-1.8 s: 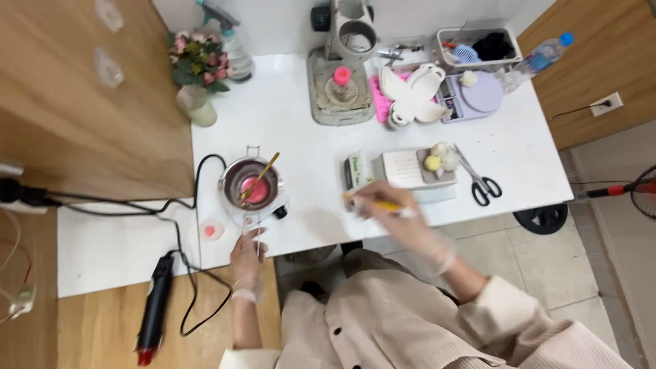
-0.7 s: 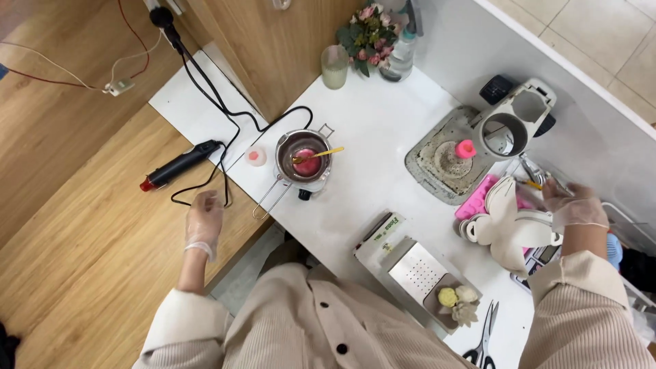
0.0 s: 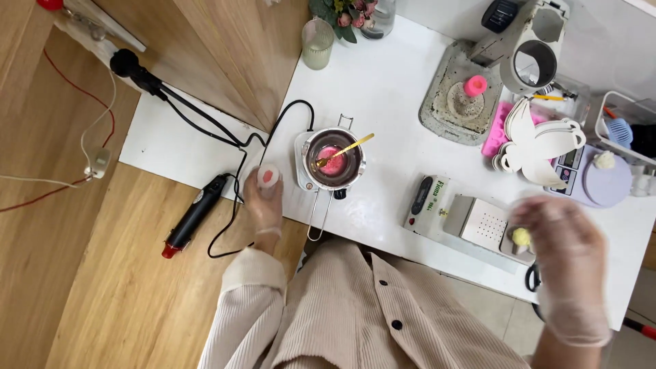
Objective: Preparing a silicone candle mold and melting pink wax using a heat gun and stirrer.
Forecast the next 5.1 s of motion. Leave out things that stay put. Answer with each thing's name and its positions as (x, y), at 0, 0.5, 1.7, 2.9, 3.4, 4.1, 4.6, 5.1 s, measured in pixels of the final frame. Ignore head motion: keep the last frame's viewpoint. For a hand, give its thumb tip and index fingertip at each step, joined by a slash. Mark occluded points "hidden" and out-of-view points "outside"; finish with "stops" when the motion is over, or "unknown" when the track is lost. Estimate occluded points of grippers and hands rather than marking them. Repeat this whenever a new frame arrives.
small translucent silicone mold: (269, 176) (353, 160) (415, 142) (402, 142) (407, 140) (408, 138) (424, 138) (412, 139)
left hand: (282, 182)/(258, 168) (324, 173)/(331, 140) (334, 157)/(335, 140) (341, 149)/(325, 136) (339, 136)/(322, 147) (338, 133)/(323, 149) (349, 136)/(330, 146) (343, 136)/(327, 149)
right hand: (548, 207)/(532, 205) (420, 204)/(411, 179) (464, 204)/(454, 190) (462, 209)/(451, 194) (463, 208)/(452, 194) (464, 209)/(453, 194) (460, 213)/(449, 195) (460, 212)/(448, 195)

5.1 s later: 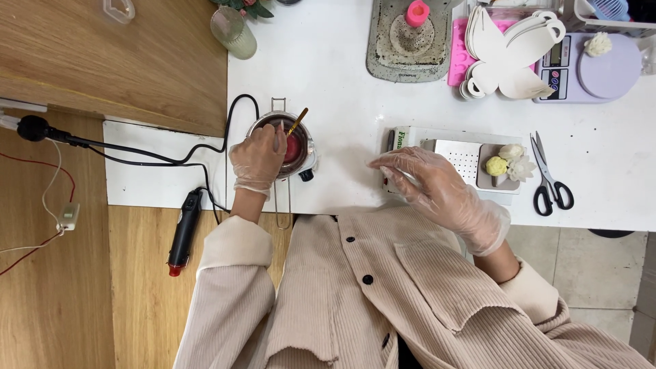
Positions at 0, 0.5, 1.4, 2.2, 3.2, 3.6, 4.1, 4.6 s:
small translucent silicone mold: (277, 138) (263, 140) (275, 185) (268, 172) (255, 181) (261, 198) (286, 196) (300, 181)
left hand: (280, 126)/(270, 145) (244, 123)/(259, 135) (213, 152)/(272, 156) (208, 162)/(257, 149) (212, 164)/(253, 146) (197, 165)/(274, 176) (220, 179)/(300, 145) (264, 152)/(298, 155)
right hand: (390, 178)/(376, 163) (384, 181)/(372, 164) (342, 187)/(332, 163) (340, 183)/(327, 163) (341, 185)/(327, 167) (340, 187)/(329, 168) (346, 184)/(338, 170) (341, 185)/(331, 170)

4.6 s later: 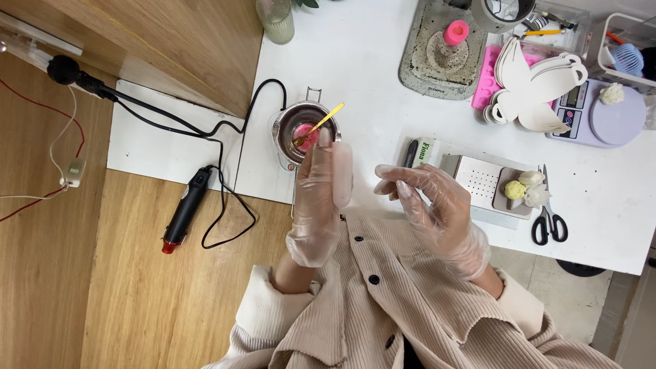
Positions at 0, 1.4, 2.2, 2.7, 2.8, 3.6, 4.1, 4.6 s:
small translucent silicone mold: (341, 174) (365, 198) (352, 187) (318, 189) (319, 189) (313, 181) (325, 184) (326, 188)
left hand: (315, 138)/(340, 148) (343, 171)/(372, 175) (305, 167)/(354, 174) (275, 154)/(318, 147) (278, 150)/(321, 146) (293, 150)/(319, 151) (298, 161)/(333, 163) (297, 159)/(331, 164)
right hand: (398, 183)/(386, 167) (366, 229)/(362, 176) (349, 203)/(343, 177) (322, 209)/(311, 163) (322, 207)/(313, 163) (308, 211)/(304, 159) (323, 204)/(316, 170) (319, 211)/(311, 176)

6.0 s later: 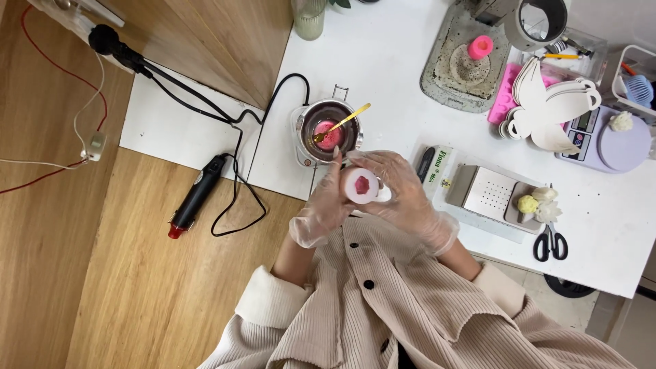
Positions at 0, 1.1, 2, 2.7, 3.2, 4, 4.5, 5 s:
small translucent silicone mold: (361, 186) (392, 149) (375, 154) stops
black heat gun with red nozzle: (197, 196) (197, 196) (197, 196) (197, 196) (205, 193) (204, 213) (231, 225) (312, 287)
gold stirring spoon: (343, 121) (343, 121) (343, 143) (348, 135) (349, 134) (338, 140) stops
left hand: (344, 159)/(364, 163) (263, 177)/(298, 179) (263, 257)/(283, 251) (231, 241)/(182, 228) (226, 190)/(200, 177) (228, 216)/(192, 176) (296, 252)/(293, 201) (377, 329)/(389, 273)
right hand: (352, 210)/(356, 157) (380, 164)/(391, 130) (372, 128)/(377, 115) (365, 126)/(363, 121) (372, 125)/(366, 121) (362, 144)/(357, 140) (371, 155)/(372, 129) (328, 275)/(305, 241)

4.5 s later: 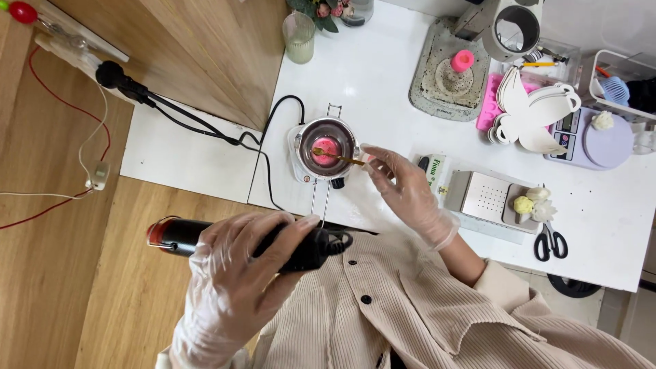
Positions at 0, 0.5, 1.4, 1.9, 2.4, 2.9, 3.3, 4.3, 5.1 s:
black heat gun with red nozzle: (241, 242) (321, 298) (369, 147) (363, 138) (358, 140) stops
left hand: (303, 266)/(298, 216) (387, 337)/(394, 279) (325, 201)/(318, 195) (327, 201)/(332, 204) (324, 199)/(326, 202) (320, 200)/(311, 194) stops
right hand: (369, 169)/(368, 144) (335, 287)/(311, 255) (363, 149)/(367, 133) (353, 139)/(360, 125) (348, 145)/(355, 129) (346, 146)/(359, 126) stops

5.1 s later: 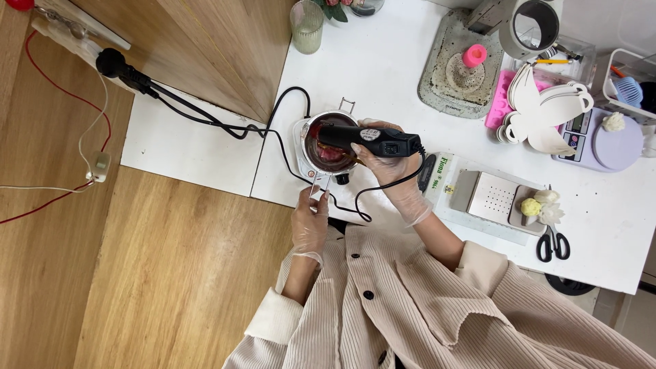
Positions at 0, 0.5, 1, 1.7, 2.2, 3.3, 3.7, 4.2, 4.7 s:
left hand: (327, 196)/(317, 189) (313, 190)/(298, 175) (283, 181)/(280, 157) (274, 170)/(278, 147) (270, 162)/(274, 140) (271, 168)/(273, 145) (271, 167)/(273, 145) (268, 163)/(271, 141) (264, 157)/(267, 134)
right hand: (353, 146)/(366, 126) (356, 144)/(367, 127) (362, 140)/(372, 123) (365, 138)/(375, 121) (366, 137)/(375, 119) (353, 146)/(367, 124) stops

